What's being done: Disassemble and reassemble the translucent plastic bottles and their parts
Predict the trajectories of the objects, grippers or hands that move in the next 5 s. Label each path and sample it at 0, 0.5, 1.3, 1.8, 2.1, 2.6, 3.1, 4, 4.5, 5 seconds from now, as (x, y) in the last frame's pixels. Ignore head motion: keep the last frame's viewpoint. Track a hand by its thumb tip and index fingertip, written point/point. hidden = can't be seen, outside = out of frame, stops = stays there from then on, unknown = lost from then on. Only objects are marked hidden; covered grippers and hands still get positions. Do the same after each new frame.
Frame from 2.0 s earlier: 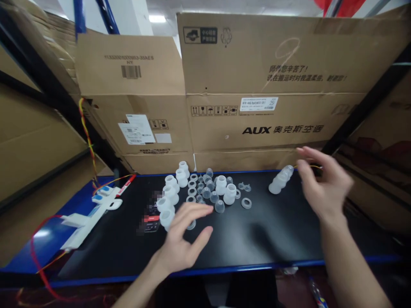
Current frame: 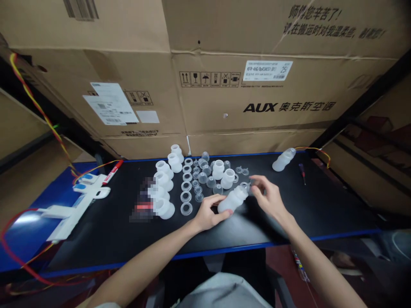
translucent bottle body: (231, 202) (228, 217) (229, 221) (229, 209) (228, 210) (227, 211) (226, 197) (229, 190) (230, 184) (230, 184)
translucent bottle body: (281, 162) (281, 162) (281, 162) (281, 162) (281, 162) (281, 162) (281, 162) (281, 162) (279, 160) (246, 182)
clear dome cap: (292, 152) (292, 152) (292, 152) (292, 152) (292, 152) (292, 152) (292, 152) (292, 152) (294, 153) (273, 180)
translucent screw ring: (242, 192) (243, 211) (246, 213) (251, 196) (246, 198) (240, 203) stops
clear silicone nipple: (247, 186) hidden hidden hidden hidden (250, 188) (248, 168) stops
left hand: (232, 212)/(230, 203) (227, 221)/(236, 219) (225, 218)/(233, 229) (224, 215)/(236, 210) (231, 227)/(240, 206) (236, 227)/(240, 207) (229, 201)/(226, 191) (230, 196)/(226, 180) (222, 191)/(223, 178) (232, 205)/(226, 187)
right hand: (251, 184)/(249, 178) (240, 214)/(244, 211) (253, 209)/(250, 213) (250, 191)/(250, 192) (246, 206)/(239, 203) (249, 190)/(249, 183) (250, 165)/(250, 164) (267, 157)/(271, 148) (283, 152)/(292, 150) (256, 183)/(272, 173)

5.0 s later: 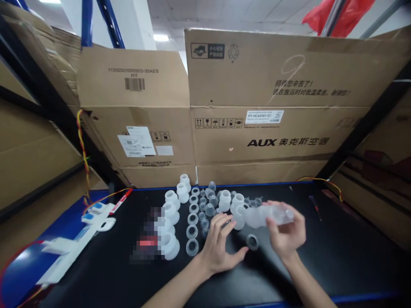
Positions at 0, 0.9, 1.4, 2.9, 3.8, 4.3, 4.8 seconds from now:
translucent bottle body: (257, 216) (214, 276) (220, 294) (222, 290) (224, 302) outside outside
clear dome cap: (284, 215) (270, 231) (269, 227) stops
translucent screw ring: hidden (227, 258) (241, 282) (241, 279) (247, 296) (281, 262) (311, 232)
clear silicone nipple: hidden (232, 246) hidden (276, 215) stops
left hand: (244, 243)/(237, 221) (221, 286)/(221, 273) outside/(229, 291) outside/(226, 275) outside/(228, 303) unknown
right hand: (268, 218)/(283, 206) (269, 235)/(276, 230) (240, 273)/(255, 294) (266, 236)/(257, 226) (266, 295)/(237, 294) outside (307, 242)/(313, 222)

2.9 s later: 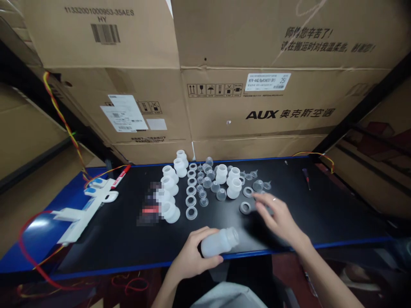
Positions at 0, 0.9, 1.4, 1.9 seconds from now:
translucent bottle body: (216, 244) (217, 252) (219, 297) (235, 275)
translucent screw ring: (232, 236) (237, 248) (269, 222) (298, 199)
left hand: (220, 259)/(220, 233) (221, 264)/(221, 253) unknown
right hand: (257, 203)/(250, 195) (253, 246)/(229, 246) (249, 304)/outside (293, 206)/(302, 190)

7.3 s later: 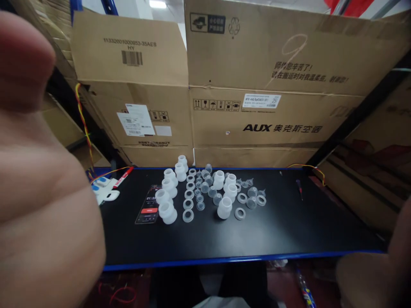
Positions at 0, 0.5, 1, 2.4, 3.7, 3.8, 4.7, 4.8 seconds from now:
translucent screw ring: (261, 200) (261, 200) (261, 200) (269, 201) (257, 228) (256, 229) (239, 235) (234, 233)
clear silicone nipple: (261, 193) (261, 193) (261, 193) (271, 196) (241, 213) (241, 213) (237, 230) (233, 230)

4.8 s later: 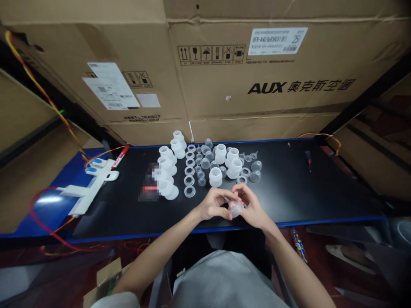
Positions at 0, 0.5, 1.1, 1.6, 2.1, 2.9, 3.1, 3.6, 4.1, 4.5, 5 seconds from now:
translucent bottle body: (216, 177) (216, 177) (216, 177) (216, 177) (216, 177) (214, 167) (210, 174) (211, 187) (210, 189) (211, 190) (216, 181)
translucent screw ring: (236, 208) (218, 212) (220, 211) (205, 202) (216, 201) (223, 161) (219, 168) (222, 173) (222, 178) stops
clear silicone nipple: (234, 205) (216, 209) (217, 208) (206, 199) (218, 198) (229, 159) (225, 165) hidden hidden hidden (228, 176)
left hand: (234, 220)/(238, 202) (224, 226)/(223, 204) (226, 225)/(225, 205) (202, 206)/(205, 189) (217, 208)/(216, 195) (222, 171)/(222, 153) (223, 179)/(219, 166) (218, 179)/(223, 180) (217, 183)/(223, 183) (220, 184)/(223, 184) (225, 186)/(224, 170)
right hand: (228, 203)/(231, 195) (213, 207)/(209, 197) (211, 205)/(209, 198) (214, 207)/(209, 197) (221, 198)/(218, 196) (229, 166)/(230, 152) (226, 170)/(225, 156) (224, 184)/(225, 156) (221, 185)/(219, 159) (219, 184)/(221, 154) (249, 160)/(253, 146)

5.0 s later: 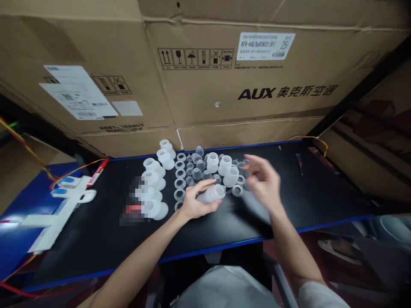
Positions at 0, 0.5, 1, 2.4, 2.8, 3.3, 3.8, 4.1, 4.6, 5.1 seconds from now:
translucent bottle body: (209, 195) (210, 197) (210, 206) (271, 160) (270, 153) (272, 150) stops
clear dome cap: (252, 184) (252, 184) (230, 202) (283, 150) (280, 142) stops
translucent screw ring: (237, 190) (237, 190) (237, 190) (237, 190) (237, 190) (237, 190) (223, 200) (226, 195) (207, 175) (210, 185)
translucent screw ring: (219, 192) (218, 192) (222, 203) hidden hidden hidden hidden hidden hidden hidden
clear silicone nipple: (247, 163) (247, 163) (247, 163) (247, 163) (247, 163) (248, 162) (254, 161) (266, 159) (250, 170) (224, 188)
left hand: (220, 201)/(217, 182) (217, 200)/(217, 188) (223, 213)/(224, 198) (223, 197)/(226, 184) (221, 195)/(224, 183) (238, 221)/(245, 200) (229, 204)/(232, 199) (226, 199)/(227, 192) (203, 176)/(208, 167) (206, 184)/(214, 179)
right hand: (244, 173)/(247, 157) (255, 188)/(256, 179) (232, 204)/(225, 196) (273, 152)/(284, 145) (269, 149)/(288, 137) (250, 160)/(248, 157) (256, 157)/(255, 155) (263, 156)/(265, 151) (265, 154)/(264, 152) (222, 184)/(222, 176)

